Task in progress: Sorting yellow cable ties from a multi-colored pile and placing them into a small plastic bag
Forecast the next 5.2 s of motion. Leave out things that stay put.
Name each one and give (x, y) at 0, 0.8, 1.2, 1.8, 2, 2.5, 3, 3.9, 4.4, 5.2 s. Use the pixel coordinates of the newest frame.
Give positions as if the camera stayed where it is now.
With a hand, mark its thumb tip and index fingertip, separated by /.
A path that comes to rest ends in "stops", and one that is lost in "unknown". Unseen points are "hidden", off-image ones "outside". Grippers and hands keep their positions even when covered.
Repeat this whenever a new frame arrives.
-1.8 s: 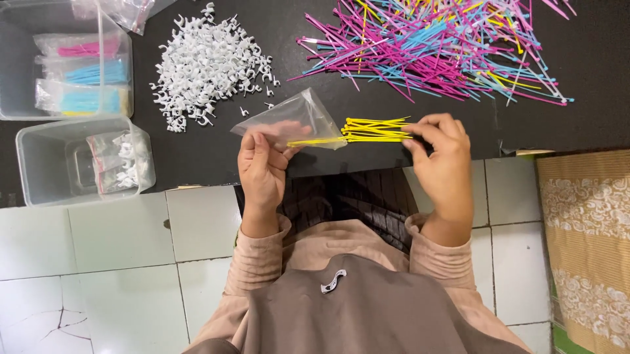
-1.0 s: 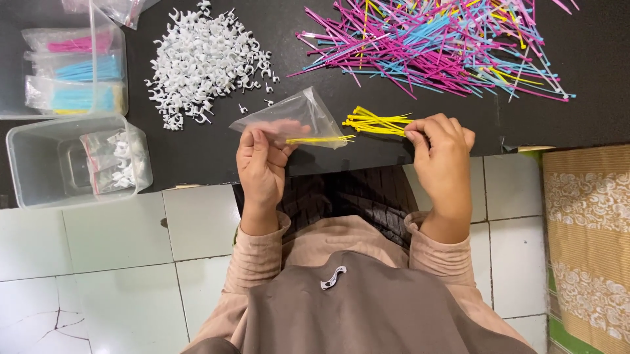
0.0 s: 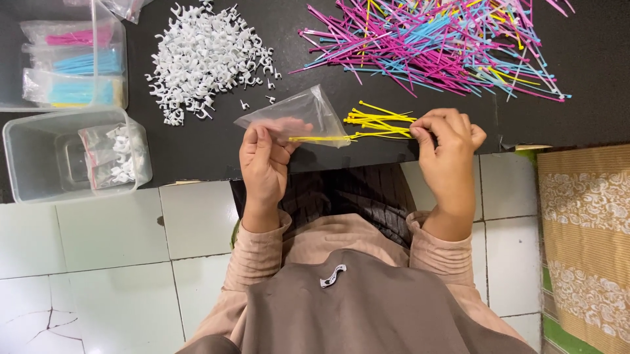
small clear plastic bag: (298, 119) (329, 129) (320, 140) (280, 132) (288, 133) (294, 136) (313, 134) (270, 126) (278, 128) (314, 135)
bunch of yellow cable ties: (321, 139) (342, 148) (332, 159) (304, 155) (311, 156) (315, 158) (333, 156) (296, 147) (304, 149) (333, 154)
left hand: (258, 128)/(279, 126) (280, 129)/(301, 130) (283, 129)/(300, 125) (243, 134)/(257, 130) (251, 136)/(265, 131) (255, 134)/(271, 129) (274, 136)/(291, 131) (233, 133)/(247, 128) (243, 132)/(259, 129) (273, 136)/(291, 134)
right hand: (412, 126)/(414, 129) (385, 153)/(385, 158) (353, 162)/(354, 166) (401, 120)/(404, 111) (400, 118)/(400, 118) (411, 130)/(407, 132) (377, 160)/(367, 160) (401, 140)/(402, 133) (412, 128)/(411, 132) (392, 154)/(373, 157)

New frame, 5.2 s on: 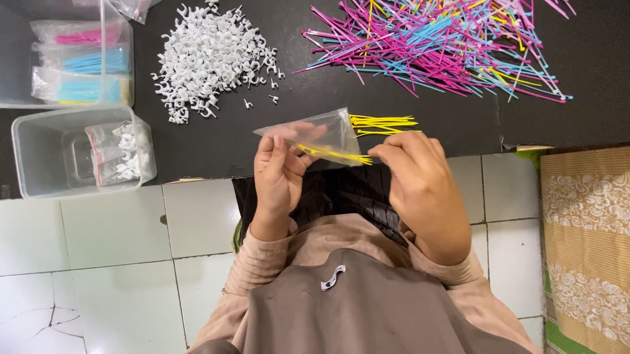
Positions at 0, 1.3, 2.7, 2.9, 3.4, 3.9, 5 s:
small clear plastic bag: (316, 136) (284, 123) (283, 124) (284, 124) (293, 126) (310, 133) (278, 122)
bunch of yellow cable ties: (335, 154) (307, 143) (307, 145) (307, 145) (315, 146) (329, 153) (301, 143)
yellow cable tie: hidden hidden hidden hidden (384, 122) (366, 155) hidden
left hand: (276, 136)/(294, 135) (248, 133)/(263, 129) (246, 134)/(263, 130) (247, 135)/(262, 130) (255, 134)/(273, 130) (270, 139)/(287, 135) (242, 135)/(258, 131)
right hand: (393, 154)/(374, 158) (411, 125)/(409, 130) (405, 141)/(407, 131) (398, 130)/(401, 131) (414, 126)/(412, 131) (390, 154)/(387, 156) (399, 132)/(401, 130)

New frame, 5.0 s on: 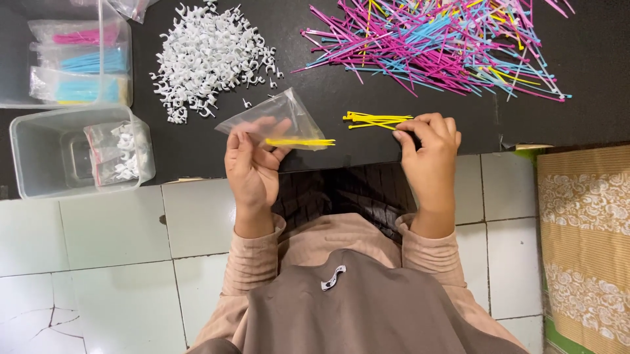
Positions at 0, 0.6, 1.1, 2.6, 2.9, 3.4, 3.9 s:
small clear plastic bag: (277, 121) (282, 121) (284, 122) (290, 124) stops
bunch of yellow cable ties: (299, 143) (305, 142) (307, 142) (312, 147) stops
left hand: (240, 134)/(256, 130) (245, 132)/(261, 129) (247, 133)/(264, 129) (251, 136)/(268, 133) stops
right hand: (397, 131)/(399, 129) (383, 133)/(392, 130) (395, 128)/(395, 133) (404, 119)/(407, 103) (393, 120)/(392, 117) (399, 120)/(396, 122) (378, 129)/(384, 135)

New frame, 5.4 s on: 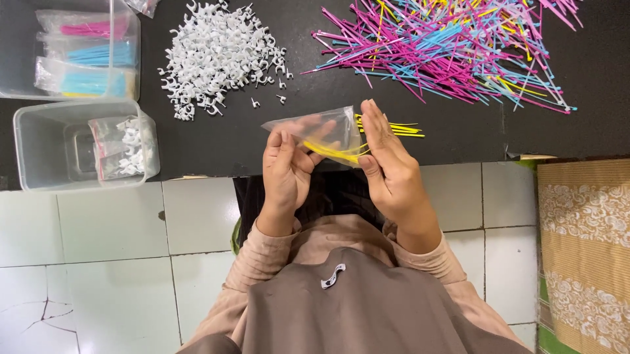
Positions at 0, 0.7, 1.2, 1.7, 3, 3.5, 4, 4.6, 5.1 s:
small clear plastic bag: (320, 134) (296, 113) (299, 113) (304, 115) (323, 128) (301, 119) (299, 116) (324, 129) (344, 141)
bunch of yellow cable ties: (333, 152) (320, 135) (322, 137) (327, 139) (344, 152) (323, 143) (321, 140) (343, 152) (349, 159)
yellow cable tie: hidden hidden hidden hidden hidden hidden (385, 123) (383, 152) hidden
left hand: (285, 132)/(300, 128) (258, 132)/(273, 127) (263, 132)/(278, 128) (268, 134)/(283, 130) (284, 141)/(303, 138) (263, 135)/(279, 132) (260, 133)/(276, 130) (285, 140)/(303, 139) (301, 144)/(319, 144)
right hand: (360, 154)/(359, 115) (399, 132)/(402, 129) (410, 131)/(408, 124) (381, 128)/(383, 134) (381, 157)/(373, 130) (398, 136)/(404, 119) (408, 128)/(407, 132) (406, 148)/(403, 153) (382, 151)/(376, 154)

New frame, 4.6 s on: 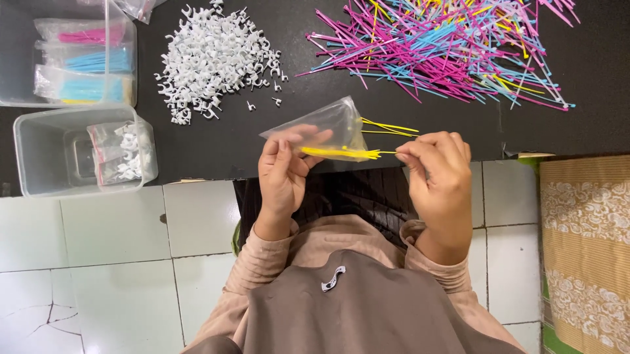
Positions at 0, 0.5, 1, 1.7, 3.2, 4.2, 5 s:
small clear plastic bag: (320, 130) (340, 142) (292, 123) (299, 125) (294, 121) (311, 127) (305, 124)
bunch of yellow cable ties: (339, 153) (345, 160) (315, 147) (321, 147) (316, 143) (329, 149) (324, 146)
yellow cable tie: hidden hidden hidden hidden (383, 130) (372, 144) hidden
yellow cable tie: hidden hidden (376, 132) (379, 120) (320, 136) hidden hidden
left hand: (281, 142)/(298, 141) (296, 145)/(315, 146) (253, 138)/(270, 135) (261, 138)/(278, 135) (256, 137)/(272, 134) (272, 139)/(291, 138) (266, 139)/(285, 137)
right hand: (401, 148)/(399, 153) (376, 152)/(371, 155) (399, 132)/(404, 123) (402, 124)/(402, 130) (403, 136)/(407, 132) (397, 142)/(397, 145) (405, 133)/(402, 124)

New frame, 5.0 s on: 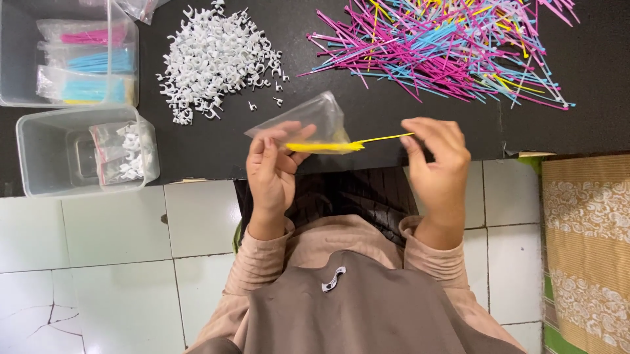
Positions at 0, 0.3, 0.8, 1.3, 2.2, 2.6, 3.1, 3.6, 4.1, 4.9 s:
small clear plastic bag: (305, 125) (298, 120) (301, 123) (304, 127) (345, 149) (344, 168) (350, 172) (355, 170) (343, 164) (348, 166)
bunch of yellow cable ties: (324, 147) (316, 143) (321, 145) (324, 149) (361, 171) (359, 183) (359, 184) (363, 186) (357, 176) (358, 177)
yellow cable tie: (386, 138) (380, 138) (382, 112) (376, 150) hidden hidden hidden hidden hidden hidden
left hand: (266, 139)/(285, 137) (257, 136)/(275, 133) (261, 137)/(278, 135) (265, 141)/(283, 140) (325, 163)/(329, 144) (346, 177)/(349, 173) (350, 181)/(353, 173) (311, 174)/(359, 158) (351, 187)/(342, 135) (347, 187)/(346, 153)
right hand: (405, 133)/(401, 124) (406, 135)/(408, 129) (408, 122)/(408, 133) (406, 152)/(407, 159) (353, 182)/(373, 138) (366, 178)/(378, 169) (356, 196)/(376, 125) (450, 154)/(440, 162) (365, 163)/(375, 160) (456, 142)/(439, 130)

